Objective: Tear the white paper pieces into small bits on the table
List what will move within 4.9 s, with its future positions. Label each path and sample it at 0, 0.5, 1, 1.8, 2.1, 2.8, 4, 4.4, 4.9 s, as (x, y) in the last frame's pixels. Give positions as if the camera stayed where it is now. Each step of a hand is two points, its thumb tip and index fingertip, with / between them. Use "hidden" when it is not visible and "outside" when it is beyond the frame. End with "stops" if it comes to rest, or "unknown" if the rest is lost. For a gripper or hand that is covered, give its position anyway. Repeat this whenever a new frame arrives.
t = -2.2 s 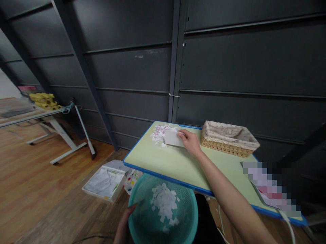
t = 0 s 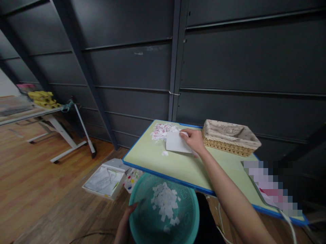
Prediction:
white rectangular card: (178, 142) (181, 142) (182, 142) (185, 143) (185, 142) (185, 144) (185, 167) (178, 152) (177, 149)
right hand: (181, 133)/(178, 133) (184, 133)/(180, 133) (184, 133)/(181, 134) (187, 133)/(185, 134) (187, 133)/(185, 134) (187, 135)/(184, 136) (191, 162)/(188, 161) (185, 150)/(181, 149) (183, 147)/(179, 145)

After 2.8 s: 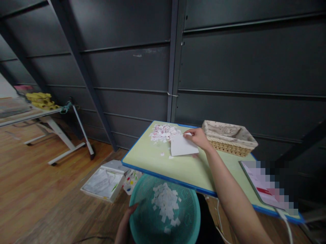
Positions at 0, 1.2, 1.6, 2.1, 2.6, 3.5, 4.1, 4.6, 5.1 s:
white rectangular card: (183, 145) (184, 168) (176, 153) (176, 150) (179, 153) (183, 148) (184, 164) (181, 158) (190, 152)
right hand: (185, 136)/(182, 137) (190, 162)/(186, 161) (184, 151)/(180, 149) (182, 147)/(178, 146) (184, 148)/(180, 148) (189, 144)/(185, 143) (193, 160)/(189, 159) (188, 155)/(183, 154) (197, 147)/(194, 146)

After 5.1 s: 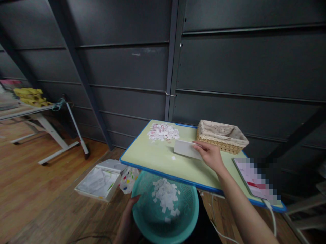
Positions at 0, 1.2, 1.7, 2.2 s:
white rectangular card: (187, 150) (184, 153) (183, 153) (182, 156)
right hand: (194, 145)/(190, 144) (191, 149)/(186, 147) (191, 150)/(186, 148) (189, 152)/(185, 151)

